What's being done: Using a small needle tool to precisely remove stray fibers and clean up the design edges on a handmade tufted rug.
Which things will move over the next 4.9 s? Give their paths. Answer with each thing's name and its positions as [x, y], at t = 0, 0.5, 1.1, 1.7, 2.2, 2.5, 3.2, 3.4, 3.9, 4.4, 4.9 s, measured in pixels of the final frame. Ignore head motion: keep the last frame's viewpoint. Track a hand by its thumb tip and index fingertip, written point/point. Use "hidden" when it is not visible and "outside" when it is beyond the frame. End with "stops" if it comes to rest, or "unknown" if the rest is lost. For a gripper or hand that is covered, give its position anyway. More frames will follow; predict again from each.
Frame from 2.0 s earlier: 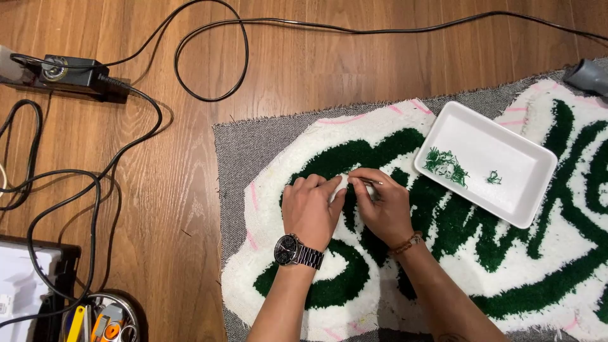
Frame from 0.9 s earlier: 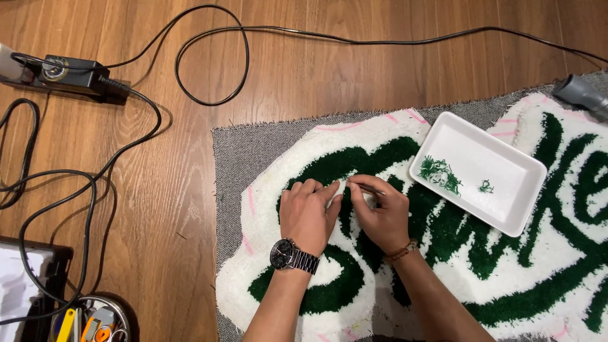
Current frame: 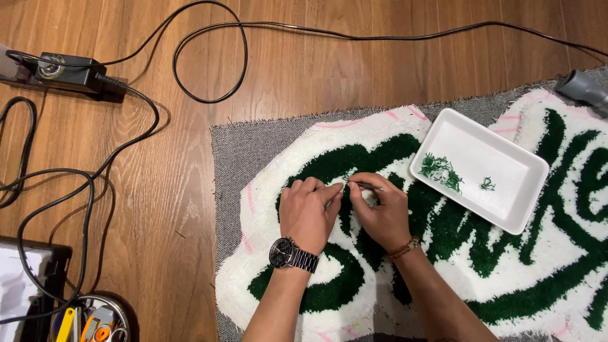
thin metal tweezers: [365, 185] [380, 178] [377, 180] [367, 184] [377, 182] [384, 181] [381, 183] [374, 182] [384, 182] [375, 181] [386, 177]
right hand: [353, 182]/[350, 179] [368, 176]/[365, 171] [367, 177]/[361, 174] [356, 181]/[352, 177] [367, 178]/[359, 175] [373, 177]/[368, 172] [371, 177]/[365, 175] [364, 179]/[358, 174] [373, 176]/[366, 173] [365, 179]/[361, 174] [375, 176]/[368, 172]

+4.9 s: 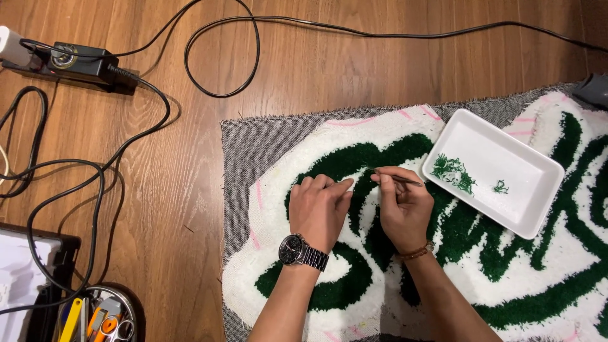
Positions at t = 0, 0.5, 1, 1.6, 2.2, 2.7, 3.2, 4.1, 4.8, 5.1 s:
thin metal tweezers: [396, 178] [383, 180] [387, 181] [375, 184] [418, 171] [498, 176] [380, 180] [385, 166] [485, 170] [498, 166]
left hand: [348, 194]/[351, 182] [348, 193]/[350, 181] [348, 194]/[348, 180] [342, 193]/[342, 181] [344, 190]/[340, 174] [354, 198]/[343, 168] [359, 196]/[348, 164] [358, 197]/[349, 164] [364, 201]/[350, 164] [371, 208]/[349, 164]
right hand: [385, 177]/[377, 172] [375, 178]/[368, 173] [378, 181]/[374, 176] [357, 181]/[362, 173] [404, 164]/[403, 159] [484, 165]/[480, 157] [366, 179]/[365, 170] [370, 167]/[365, 175] [466, 170]/[463, 175] [486, 163]/[477, 161]

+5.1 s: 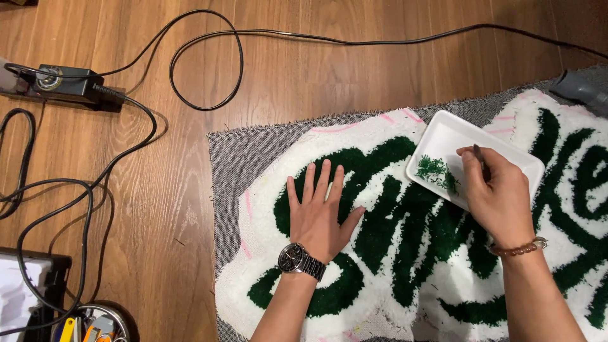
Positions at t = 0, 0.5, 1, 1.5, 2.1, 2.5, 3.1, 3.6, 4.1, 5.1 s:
thin metal tweezers: [481, 161] [387, 172] [372, 178] [375, 175] [370, 178] [374, 180] [380, 177] [374, 175] [379, 170] [374, 172]
left hand: [361, 210]/[337, 167] [364, 206]/[349, 177] [353, 199]/[339, 175] [351, 199]/[337, 174] [350, 200]/[337, 174] [351, 199]/[338, 174] [350, 198]/[347, 178] [347, 198]/[349, 176] stops
right hand: [469, 159]/[461, 158] [383, 173]/[374, 167] [361, 180]/[358, 173] [366, 176]/[360, 172] [363, 178]/[357, 176] [367, 179]/[361, 178] [370, 175]/[365, 173] [367, 174]/[363, 172] [370, 172]/[368, 167] [366, 173]/[360, 170]

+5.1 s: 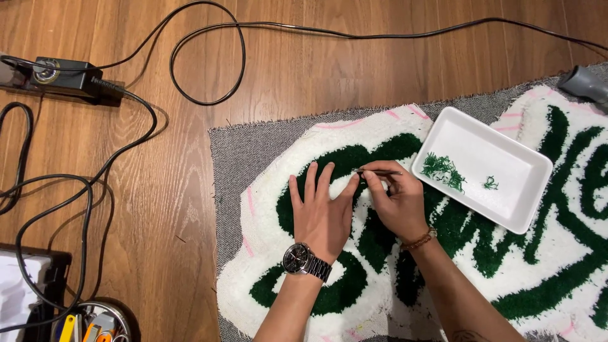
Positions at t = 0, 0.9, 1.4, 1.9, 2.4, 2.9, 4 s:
thin metal tweezers: [378, 171] [375, 174] [375, 175] [386, 174] [387, 172] [455, 172] [371, 176]
left hand: [350, 201]/[356, 176] [350, 202]/[357, 177] [350, 201]/[357, 180] [352, 199]/[340, 191] [351, 198]/[336, 190] [350, 198]/[343, 168] [351, 200]/[338, 164]
right hand: [370, 171]/[364, 169] [370, 173]/[364, 172] [368, 174]/[363, 172] [370, 174]/[366, 171] [365, 167]/[362, 168] [432, 161]/[435, 161] [356, 173]/[352, 173]

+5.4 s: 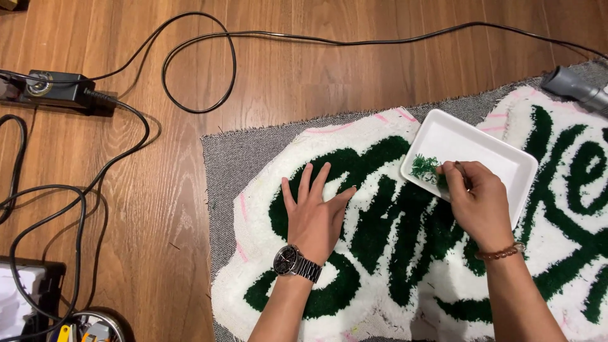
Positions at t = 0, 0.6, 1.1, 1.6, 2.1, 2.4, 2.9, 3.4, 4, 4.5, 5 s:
thin metal tweezers: [463, 174] [428, 184] [364, 184] [361, 186] [348, 189] [340, 190] [342, 189] [338, 191] [335, 186] stops
left hand: [344, 209]/[354, 193] [345, 207]/[302, 156] [314, 183]/[278, 157] [295, 176]/[269, 162] [300, 179]/[275, 161] [310, 185]/[285, 162] [314, 188]/[285, 161] stops
right hand: [447, 169]/[439, 174] [441, 160]/[405, 166] [351, 186]/[348, 182] [350, 191]/[349, 183] [340, 192]/[336, 183] [336, 192]/[328, 186] [337, 191]/[330, 185] [333, 193]/[328, 186] [331, 187]/[323, 183] [330, 191]/[324, 187] [333, 186]/[327, 186]

